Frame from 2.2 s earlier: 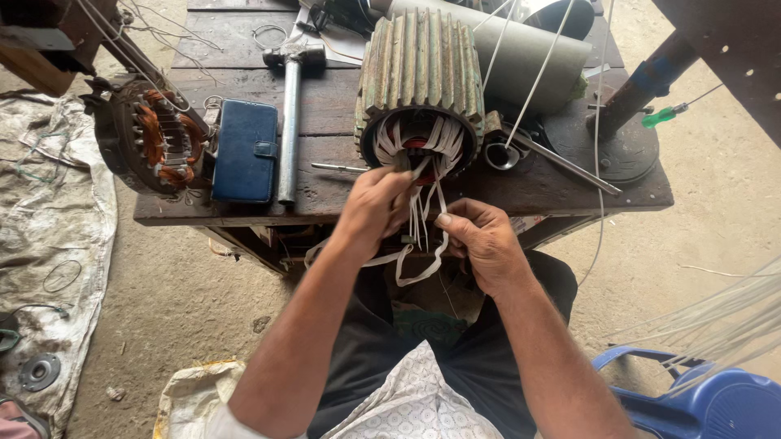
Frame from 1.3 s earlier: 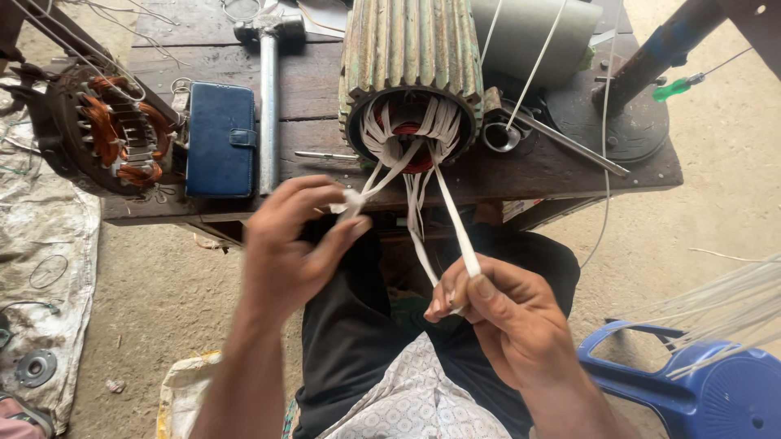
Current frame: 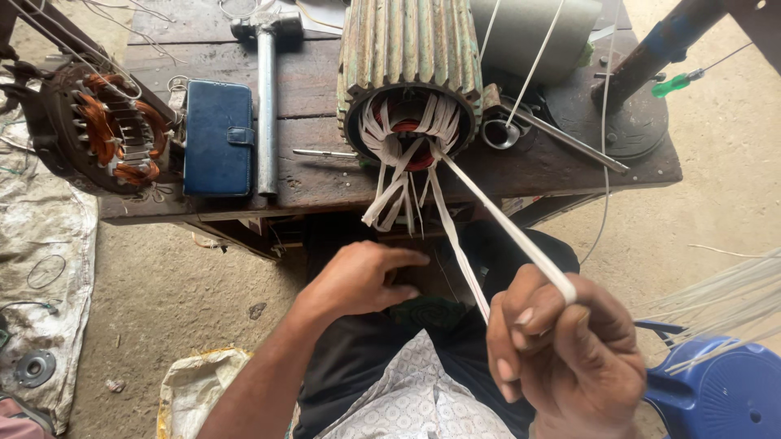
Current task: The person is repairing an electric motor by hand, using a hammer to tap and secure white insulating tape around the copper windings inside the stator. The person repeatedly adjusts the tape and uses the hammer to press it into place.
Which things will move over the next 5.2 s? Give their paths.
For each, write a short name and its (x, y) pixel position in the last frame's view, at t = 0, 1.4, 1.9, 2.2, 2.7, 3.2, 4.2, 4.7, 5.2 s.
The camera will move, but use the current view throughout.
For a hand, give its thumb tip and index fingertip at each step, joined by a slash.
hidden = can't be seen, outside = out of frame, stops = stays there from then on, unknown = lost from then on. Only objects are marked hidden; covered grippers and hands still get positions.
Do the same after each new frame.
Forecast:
white insulating tape strip: (510, 229) (366, 270) (396, 263) (383, 292) (403, 253) (394, 267) (394, 261) (398, 261) (388, 295)
left hand: (414, 284)/(424, 255) (363, 272)/(354, 246) (395, 270)/(403, 268) (383, 318)/(389, 312) (422, 308)/(403, 321) (444, 325)/(416, 332) (353, 161)/(348, 143) (371, 148)/(359, 133) (404, 224)/(404, 228)
right hand: (589, 314)/(532, 324) (425, 239)/(432, 223) (430, 207)/(437, 193) (431, 167)/(438, 165) (437, 173)/(446, 168) (436, 165)/(428, 157) (420, 99)/(380, 36) (403, 91)/(373, 20) (535, 122)/(554, 115)

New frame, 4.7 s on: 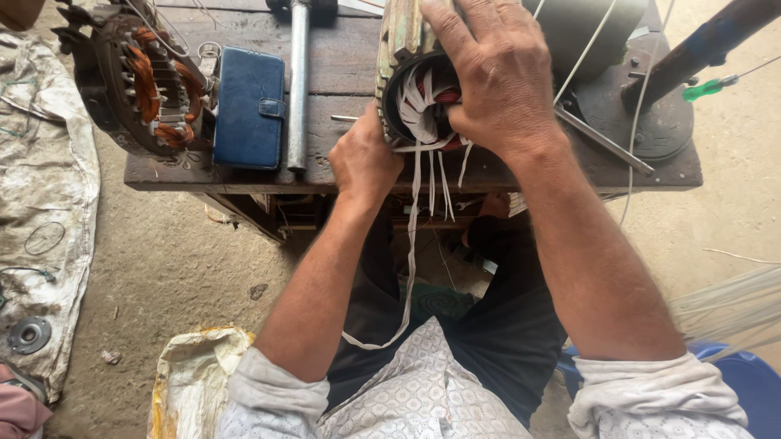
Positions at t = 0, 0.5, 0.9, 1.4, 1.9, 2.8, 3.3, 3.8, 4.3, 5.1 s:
white insulating tape strip: (412, 250) (408, 282) (365, 265) (364, 266) (362, 265) (357, 265) (354, 263) (356, 265) (359, 269) (400, 229)
small metal hammer with red tip: (589, 134) (584, 126) (560, 188) (524, 221) (540, 184) (527, 169) (534, 175) (550, 181) (597, 127) (611, 136)
left hand: (392, 136)/(382, 119) (429, 213)/(425, 217) (438, 216)/(434, 231) (436, 223)/(434, 228) (436, 223)/(430, 231) (434, 219)/(432, 224) (432, 216)/(434, 224) (428, 219)/(427, 226) (439, 240)/(435, 237) (407, 136)/(406, 138)
right hand: (440, 77)/outside (555, 121)/(575, 115) (553, 187)/(564, 193) (519, 208)/(544, 201) (516, 182)/(558, 177) (519, 169)/(530, 173) (530, 182)/(550, 186) (542, 187)/(562, 187) (590, 132)/(609, 130) (449, 171)/(443, 175)

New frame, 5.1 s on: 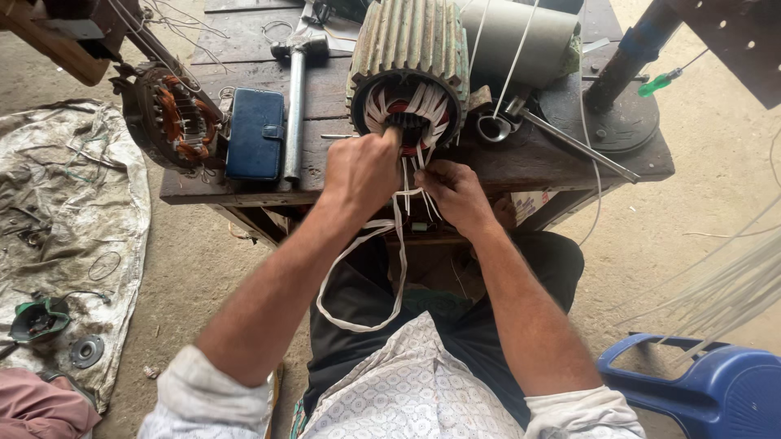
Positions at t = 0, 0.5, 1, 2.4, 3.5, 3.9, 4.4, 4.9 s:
white insulating tape strip: (381, 228) (397, 236) (386, 242) (335, 219) (301, 237) (316, 232) (315, 257) (323, 259)
left hand: (379, 149)/(379, 151) (414, 145)/(412, 145) (407, 152)/(406, 151) (286, 305)/(282, 316) (387, 181)/(356, 145) (376, 191)/(381, 189) (387, 245)/(394, 237) (397, 262)/(398, 258)
right hand: (419, 176)/(417, 182) (417, 173)/(416, 177) (419, 174)/(416, 178) (423, 172)/(419, 175) (427, 175)/(426, 170) (414, 182)/(415, 175) (410, 174)/(415, 171) (401, 171)/(409, 160)

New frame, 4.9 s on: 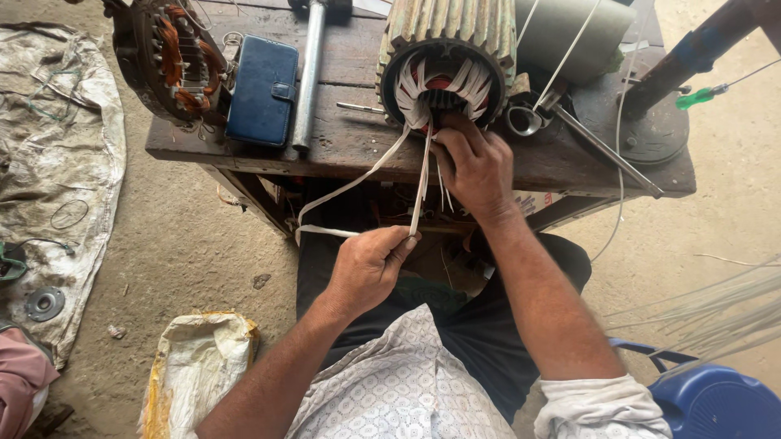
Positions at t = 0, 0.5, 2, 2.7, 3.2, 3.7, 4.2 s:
small metal hammer with red tip: (600, 145) (600, 145) (507, 200) (521, 157) (510, 179) (526, 150) (528, 161)
left hand: (416, 243)/(416, 239) (488, 231)/(456, 234) (464, 234)/(455, 228) (466, 231)/(449, 233) (468, 227)/(452, 227) (471, 229)/(452, 232) (467, 225)/(451, 225)
right hand: (430, 145)/(443, 134) (437, 138)/(436, 126) (476, 201)/(502, 193) (469, 188)/(504, 178) (466, 190)/(495, 179) (489, 169)/(515, 166) (486, 179)/(515, 166)

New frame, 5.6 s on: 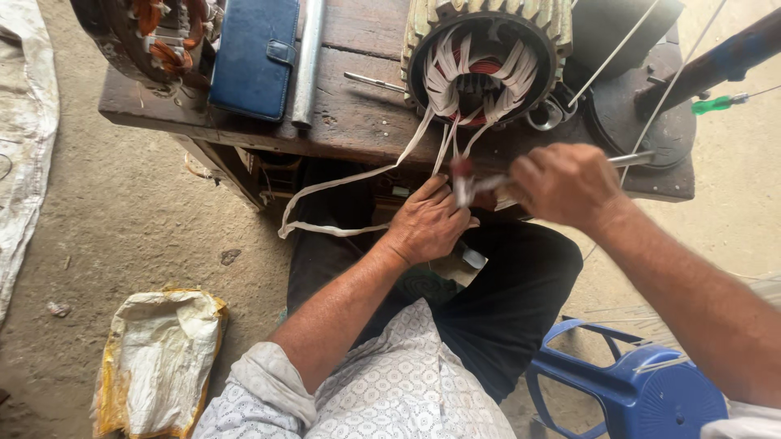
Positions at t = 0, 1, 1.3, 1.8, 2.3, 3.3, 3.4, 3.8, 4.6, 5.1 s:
small metal hammer with red tip: (547, 171) (524, 170) (577, 182) (518, 170) (546, 161) (525, 210) (555, 166) (555, 172) (553, 180) (563, 152)
left hand: (472, 220)/(459, 212) (473, 226)/(455, 226) (470, 226)/(452, 227) (469, 223)/(451, 221) (464, 222)/(448, 224) (451, 232)/(445, 221) (461, 223)/(450, 216) (463, 223)/(448, 221) (453, 221)/(455, 214) (467, 227)/(444, 229)
right hand: (498, 182)/(533, 172) (542, 160)/(545, 158) (563, 163)/(564, 159) (511, 149)/(525, 159) (523, 152)/(525, 155) (488, 203)/(518, 200) (509, 172)/(536, 181) (515, 166)/(544, 173) (512, 183)/(542, 183) (510, 152)/(549, 159)

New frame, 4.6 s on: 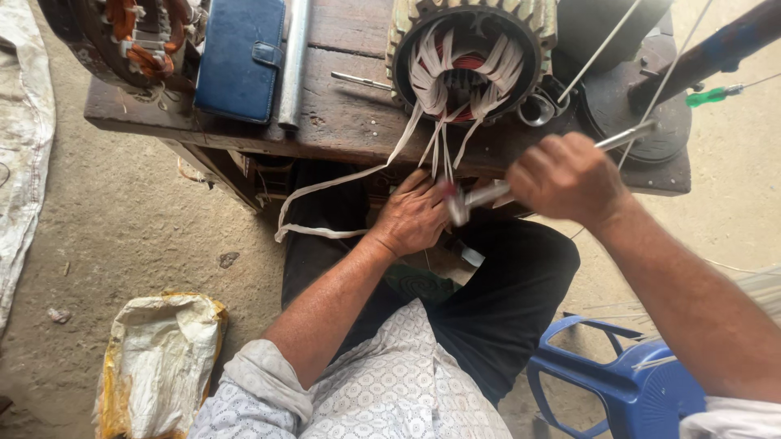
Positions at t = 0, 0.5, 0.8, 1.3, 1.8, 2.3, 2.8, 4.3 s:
white insulating tape strip: (316, 230) (316, 231) (316, 234) (338, 192) stops
small metal hammer with red tip: (547, 168) (556, 140) (562, 140) (577, 122) (578, 145) stops
left hand: (449, 213)/(450, 206) (463, 218)/(440, 221) (461, 219)/(438, 224) (455, 189)/(434, 179) (436, 118)/(423, 116) (438, 128)/(427, 120) (442, 131)/(438, 128) (444, 156)/(445, 137)
right hand: (506, 173)/(536, 173) (503, 141)/(542, 147) (510, 150)/(547, 136) (542, 119)/(562, 110) (471, 159)/(475, 149) (451, 149)/(447, 145) (450, 165)/(448, 161) (456, 130)/(455, 127)

